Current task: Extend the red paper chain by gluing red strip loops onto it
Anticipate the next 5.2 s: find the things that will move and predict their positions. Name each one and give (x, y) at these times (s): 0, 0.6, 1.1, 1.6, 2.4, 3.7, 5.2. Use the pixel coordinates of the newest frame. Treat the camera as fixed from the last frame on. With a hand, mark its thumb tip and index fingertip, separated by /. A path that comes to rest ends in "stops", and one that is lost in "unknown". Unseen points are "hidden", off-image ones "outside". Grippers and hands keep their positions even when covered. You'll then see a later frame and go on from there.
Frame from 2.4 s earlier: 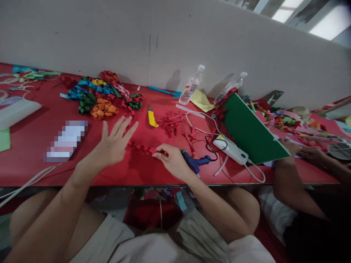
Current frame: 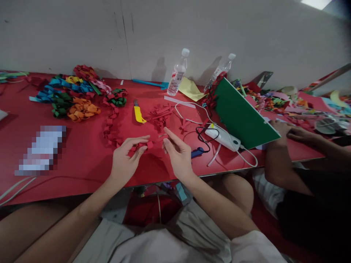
red paper chain: (109, 134) (111, 134) (112, 134) (112, 131) (111, 135) (116, 135) (116, 137)
blue hot glue gun: (194, 153) (194, 153) (194, 153) (194, 153) (202, 148) (182, 159) (183, 160)
red paper strip: (163, 142) (153, 145) (152, 149) (142, 142) (147, 148) (149, 152) (149, 153)
left hand: (147, 146)/(148, 142) (149, 148)/(143, 141) (150, 150)/(146, 142) (140, 141)/(136, 136) (145, 148)/(140, 143) (147, 153)/(146, 148) (148, 154)/(146, 150)
right hand: (165, 140)/(163, 130) (161, 147)/(156, 147) (158, 151)/(154, 153) (198, 147)/(185, 139) (189, 159)/(190, 158) (176, 170)/(181, 164) (177, 170)/(181, 165)

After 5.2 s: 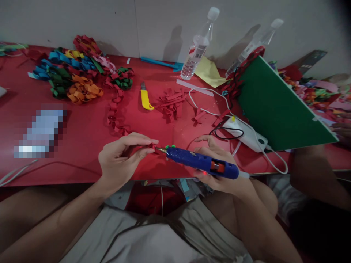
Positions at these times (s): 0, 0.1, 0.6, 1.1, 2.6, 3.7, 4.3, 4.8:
red paper chain: (114, 124) (114, 124) (113, 124) (110, 117) (107, 119) (119, 122) (115, 123) (115, 123)
blue hot glue gun: (200, 161) (200, 161) (205, 161) (209, 131) (204, 132) stops
red paper strip: (155, 148) (155, 148) (156, 147) (148, 135) (152, 139) (161, 146) stops
left hand: (154, 149)/(151, 144) (154, 148)/(151, 144) (153, 147)/(150, 143) (144, 135)/(139, 130) (147, 139)/(141, 135) (154, 143)/(159, 141) (154, 152)/(163, 145) (154, 153)/(163, 149)
right hand: (190, 173)/(196, 166) (191, 173)/(196, 167) (192, 174)/(199, 166) (205, 138)/(209, 140) (171, 158)/(178, 142) (171, 152)/(165, 152) (168, 154)/(166, 155) (170, 153)/(168, 157)

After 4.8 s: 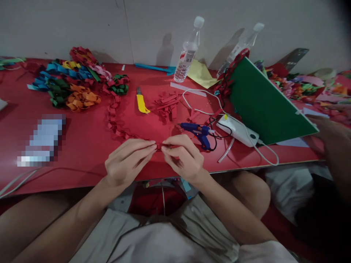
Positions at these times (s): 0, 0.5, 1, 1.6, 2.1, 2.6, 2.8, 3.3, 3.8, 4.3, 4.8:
red paper chain: (114, 128) (112, 126) (112, 127) (110, 131) (110, 131) (109, 131) (108, 130) (110, 129) (106, 129) (87, 121) (101, 132)
left hand: (151, 153)/(159, 149) (155, 150)/(153, 140) (160, 155)/(153, 134) (157, 151)/(160, 141) (162, 156)/(165, 144) (160, 155)/(164, 146) (160, 153)/(162, 143) (160, 151)/(161, 144) (160, 153)/(160, 148) (122, 126)/(123, 110) (161, 149)/(153, 124)
right hand: (166, 152)/(164, 155) (167, 152)/(164, 150) (162, 149)/(163, 149) (158, 151)/(166, 155) (157, 158)/(167, 157) (156, 157)/(168, 156) (156, 157)/(162, 154) (157, 155)/(164, 152) (154, 154)/(165, 155) (170, 125)/(164, 124) (176, 130)/(173, 128)

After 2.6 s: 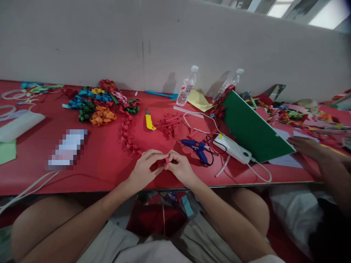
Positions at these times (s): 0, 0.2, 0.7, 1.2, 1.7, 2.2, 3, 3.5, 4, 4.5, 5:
red paper chain: (126, 142) (125, 141) (127, 140) (123, 140) (112, 133) (118, 142) (124, 140) stops
red paper strip: hidden hidden hidden hidden hidden (172, 144) (178, 150) (167, 150) (163, 152) (169, 155) (164, 152)
left hand: (164, 165)/(167, 157) (164, 163)/(166, 154) (164, 162)/(165, 156) (164, 163)/(164, 159) (136, 138)/(139, 126) (165, 160)/(159, 138) (160, 154)/(160, 146) (157, 149)/(159, 140) (159, 150)/(161, 151) (167, 160)/(167, 157) (161, 155)/(163, 145)
right hand: (161, 165)/(170, 166) (161, 165)/(166, 164) (162, 163)/(167, 162) (159, 163)/(168, 165) (173, 140)/(168, 139) (177, 144)/(175, 142) (185, 151)/(182, 150) (181, 155)/(176, 152) (173, 154)/(177, 148) (177, 149)/(176, 148) (169, 156)/(165, 155)

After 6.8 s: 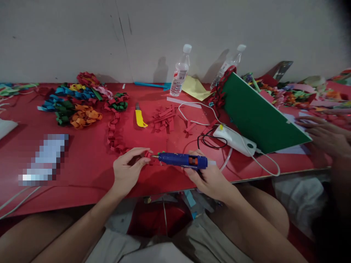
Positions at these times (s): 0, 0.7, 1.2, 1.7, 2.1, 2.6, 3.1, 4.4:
blue hot glue gun: (182, 160) (182, 162) (182, 163) (181, 163) (182, 163) (181, 163) (185, 162) (197, 143)
left hand: (150, 157)/(149, 151) (151, 158)/(151, 153) (151, 159)/(152, 154) (151, 159)/(152, 154) (151, 158)/(152, 155) (151, 159)/(152, 154) (153, 159)/(152, 154) (147, 155)/(141, 149)
right hand: (185, 168)/(185, 172) (184, 168)/(185, 173) (184, 169)/(185, 174) (185, 170)/(185, 175) (185, 169)/(185, 174) (184, 169)/(186, 175) (187, 170)/(187, 174) (220, 150)/(228, 138)

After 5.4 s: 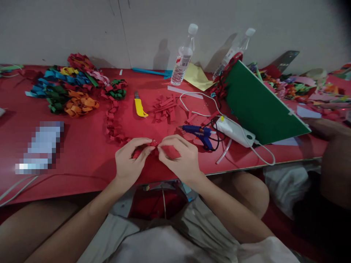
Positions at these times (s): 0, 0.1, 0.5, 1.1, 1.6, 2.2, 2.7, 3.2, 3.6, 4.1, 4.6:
red paper strip: (155, 146) (156, 147) (159, 147) (156, 146) (161, 145) (161, 146) (161, 147) (162, 149) (164, 149) (164, 149) (149, 144)
left hand: (152, 147)/(150, 142) (153, 148)/(152, 144) (153, 149)/(157, 147) (153, 144)/(149, 139) (159, 154)/(162, 139) (160, 153)/(160, 142) (161, 153)/(161, 143) (162, 154)/(163, 147) (163, 154)/(163, 147) (163, 155)/(163, 147) (151, 145)/(150, 135)
right hand: (163, 148)/(159, 149) (165, 147)/(161, 148) (165, 148)/(162, 149) (162, 148)/(162, 144) (163, 150)/(163, 150) (161, 150)/(163, 151) (160, 153)/(162, 154) (160, 153)/(164, 155) (161, 153)/(163, 156) (162, 155)/(165, 156) (163, 148)/(158, 144)

